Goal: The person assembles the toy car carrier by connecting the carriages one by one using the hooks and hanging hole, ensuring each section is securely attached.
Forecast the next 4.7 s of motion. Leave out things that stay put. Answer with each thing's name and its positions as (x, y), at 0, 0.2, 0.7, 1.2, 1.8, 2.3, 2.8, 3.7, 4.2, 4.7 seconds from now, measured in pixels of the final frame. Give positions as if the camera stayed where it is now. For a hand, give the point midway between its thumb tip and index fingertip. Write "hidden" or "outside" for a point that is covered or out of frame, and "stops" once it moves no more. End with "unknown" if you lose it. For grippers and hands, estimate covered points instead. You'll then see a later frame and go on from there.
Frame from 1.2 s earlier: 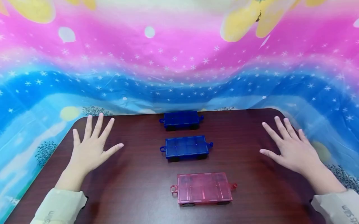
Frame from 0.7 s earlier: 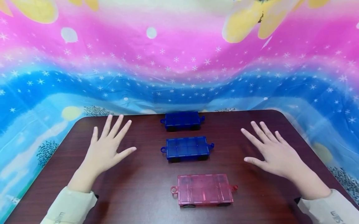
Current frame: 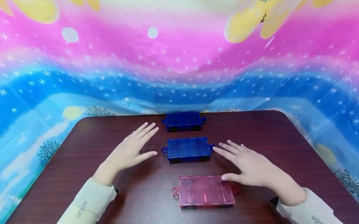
translucent pink toy carriage: (206, 191) (206, 191) (206, 191) (205, 190) (206, 190) (215, 183) (227, 166) (232, 147) stops
translucent blue toy carriage: (188, 149) (188, 149) (179, 149) (176, 149) (177, 149) (179, 149) (180, 149) (180, 149) stops
left hand: (159, 141) (163, 142) (174, 147) (175, 149) (176, 150) (178, 151) unknown
right hand: (220, 163) (214, 170) (207, 180) (203, 192) (204, 191) (215, 184) (230, 168) (236, 148) (233, 147) unknown

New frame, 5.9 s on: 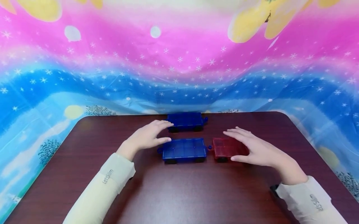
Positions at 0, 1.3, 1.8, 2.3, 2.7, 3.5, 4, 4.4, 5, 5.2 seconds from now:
translucent blue toy carriage: (185, 150) (185, 151) (186, 151) (188, 151) (191, 151) (192, 152) stops
translucent blue toy carriage: (185, 121) (186, 120) (185, 121) (179, 122) (170, 122) (152, 125) (141, 134) (136, 145) (140, 154) (141, 155)
left hand: (174, 132) (184, 119) (183, 121) (176, 122) (166, 122) (147, 127) (134, 136) (129, 147) (133, 155) (136, 156)
right hand: (230, 146) (196, 149) (197, 150) (197, 150) (198, 150) (200, 150) (201, 150) stops

